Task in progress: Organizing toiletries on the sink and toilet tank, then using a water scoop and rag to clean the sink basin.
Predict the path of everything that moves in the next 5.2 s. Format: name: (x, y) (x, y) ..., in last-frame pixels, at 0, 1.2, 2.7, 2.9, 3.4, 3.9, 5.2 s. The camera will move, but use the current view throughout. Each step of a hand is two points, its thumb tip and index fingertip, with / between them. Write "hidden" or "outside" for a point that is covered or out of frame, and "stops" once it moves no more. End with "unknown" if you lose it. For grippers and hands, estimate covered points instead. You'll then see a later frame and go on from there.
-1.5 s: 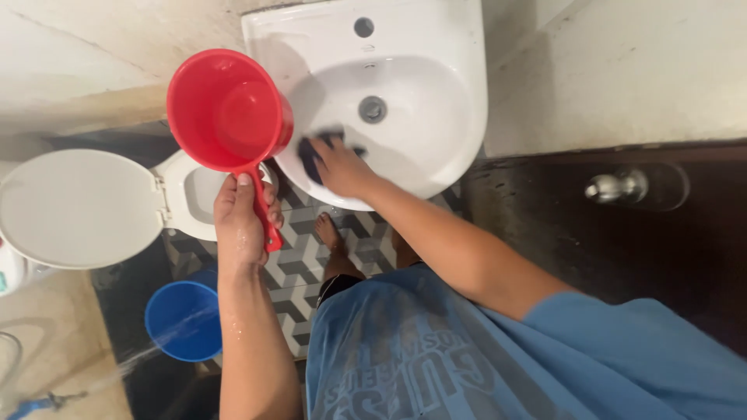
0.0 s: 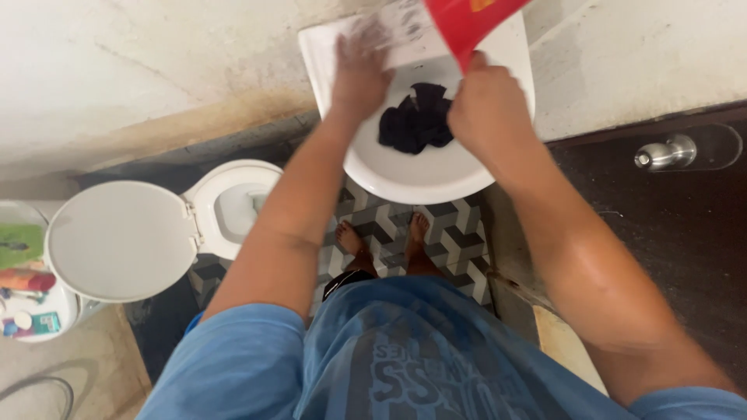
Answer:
red plastic water scoop: (469, 16) (650, 105) (255, 299) (253, 287) (218, 381) (259, 301) (637, 98)
dark cleaning rag: (416, 120) (511, 24) hidden hidden hidden hidden (429, 58)
left hand: (393, 72)/(388, 35) (456, 24)/(430, 21) (252, 408)/(252, 406) (266, 412)/(265, 411) outside (245, 293)/(250, 286) (480, 85)/(491, 60)
right hand: (469, 89)/(473, 73) (614, 183)/(597, 170) (281, 302)/(287, 298) (276, 300)/(275, 293) (249, 359)/(251, 360) (319, 312)/(315, 309) (617, 156)/(617, 154)

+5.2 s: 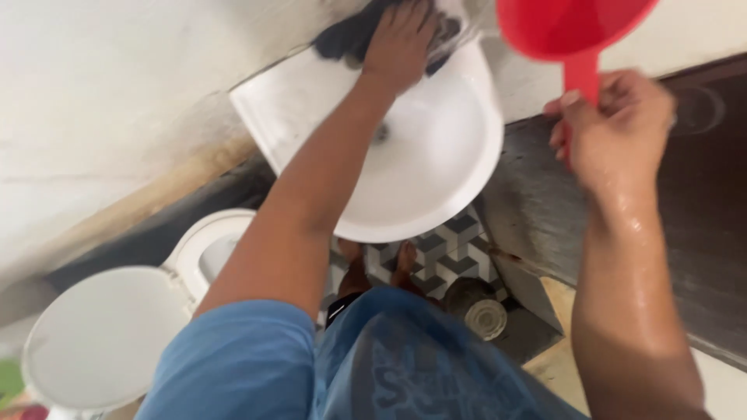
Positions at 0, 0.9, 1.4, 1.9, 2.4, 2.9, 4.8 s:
red plastic water scoop: (574, 21) (460, 136) (398, 100) (354, 86) (334, 100) (329, 103) (322, 102)
dark cleaning rag: (364, 35) (375, 24) (452, 20) (429, 32) (412, 41) (407, 29) (383, 22)
left hand: (432, 50)/(437, 20) (431, 60)/(449, 43) unknown
right hand: (577, 91)/(576, 89) (502, 199)/(495, 192) (466, 5)/outside unknown

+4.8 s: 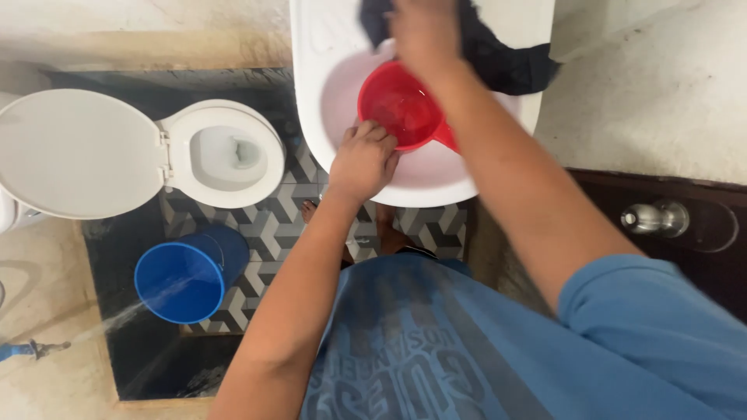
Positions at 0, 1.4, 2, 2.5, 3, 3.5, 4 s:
red plastic water scoop: (400, 106) (389, 110) (353, 83) (355, 78) (338, 87) (279, 93) (278, 89)
dark cleaning rag: (484, 49) (474, 152) (267, 97) (427, 205) (367, 181) (404, 165) (399, 157)
left hand: (396, 155)/(392, 150) (393, 150)/(390, 142) (348, 112)/(340, 99) (351, 88)/(340, 73) (323, 83)/(316, 51) (276, 100)/(257, 91) (273, 98)/(255, 91)
right hand: (410, 14)/(414, 10) (506, 144)/(508, 123) (255, 158)/(276, 116) (468, 153)/(462, 124) (343, 139)/(360, 117) (407, 160)/(421, 156) (411, 146)/(408, 113)

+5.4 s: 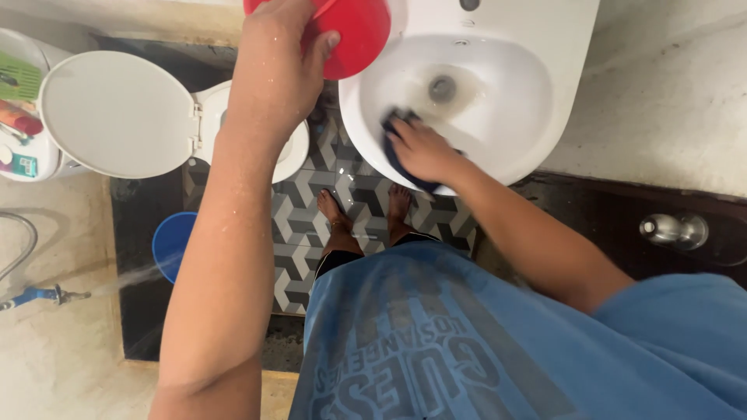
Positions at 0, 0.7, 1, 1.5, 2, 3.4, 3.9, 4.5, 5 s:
red plastic water scoop: (345, 28) (355, 46) (347, 43) (335, 49) (330, 45) (148, 174) (108, 230) (182, 160) (493, 58)
dark cleaning rag: (409, 152) (475, 147) (401, 133) (381, 128) hidden (478, 126) (472, 123) (456, 150) (644, 111)
left hand: (328, 42)/(317, 22) (335, 50)/(332, 22) (324, 48)/(318, 17) (313, 51)/(303, 19) (303, 49)/(289, 17) (183, 201)/(165, 206) (145, 247)/(134, 251) (218, 200)/(204, 199) (482, 125)/(474, 119)
right hand: (394, 137)/(398, 120) (440, 154)/(460, 146) (387, 131)/(390, 118) (366, 106)/(373, 101) unknown

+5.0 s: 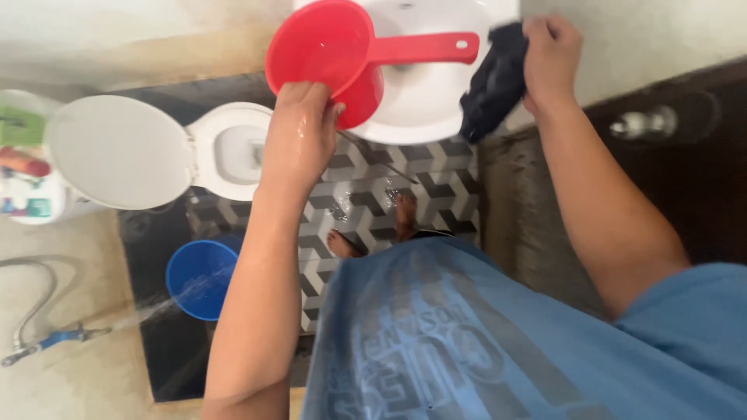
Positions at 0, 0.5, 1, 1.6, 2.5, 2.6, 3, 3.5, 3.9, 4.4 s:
red plastic water scoop: (327, 58) outside outside outside outside outside (253, 114) (213, 150) (220, 118) (200, 118)
dark cleaning rag: (495, 82) (498, 58) (498, 58) (489, 94) (194, 268) (192, 305) (175, 360) outside (7, 291) (161, 310)
left hand: (339, 112)/(328, 108) (435, 21)/(430, 15) (401, 24)/(408, 20) (489, 96)/(478, 81) (214, 223)/(214, 219) (200, 272)/(201, 272) (170, 342)/(177, 345) (12, 306)/(21, 310) (10, 280)/(4, 295) (134, 312)/(137, 322)
right hand: (524, 27)/(520, 36) outside outside (452, 20)/outside (411, 72)/(397, 66) (384, 84)/(370, 80) (304, 159)/(292, 156) (256, 189)/(248, 187) (259, 155)/(252, 154) (244, 140)/(240, 141)

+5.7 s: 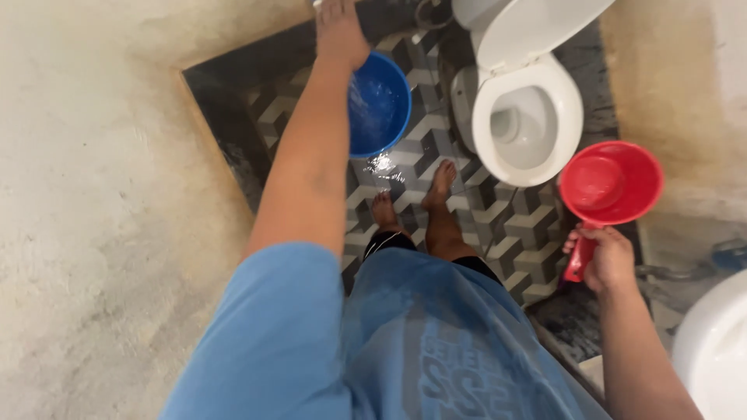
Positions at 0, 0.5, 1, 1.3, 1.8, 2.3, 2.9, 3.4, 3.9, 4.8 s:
red plastic water scoop: (609, 184) (581, 214) (545, 213) (562, 216) (586, 235) (592, 245) (727, 360) (697, 370) (646, 361) hidden
white toilet seat ring: (528, 123) (528, 123) (528, 123) (528, 123) (528, 123) (497, 149) (498, 84) (510, 45) stops
left hand: (353, 30)/outside (334, 27)/outside (335, 37)/outside (384, 63)/(385, 21) (435, 167)/(427, 170) (437, 185)/(438, 184) (420, 88)/(427, 92) (428, 37)/(433, 49) (375, 105)/(377, 107) (491, 190)/(490, 180)
right hand: (585, 230)/(581, 226) (563, 254)/(558, 250) (537, 247)/(531, 243) (548, 250)/(541, 241) (569, 277)/(565, 265) (570, 293)/(569, 282) (642, 382)/(651, 379) (640, 397)/(644, 404) (606, 390)/(614, 400) unknown

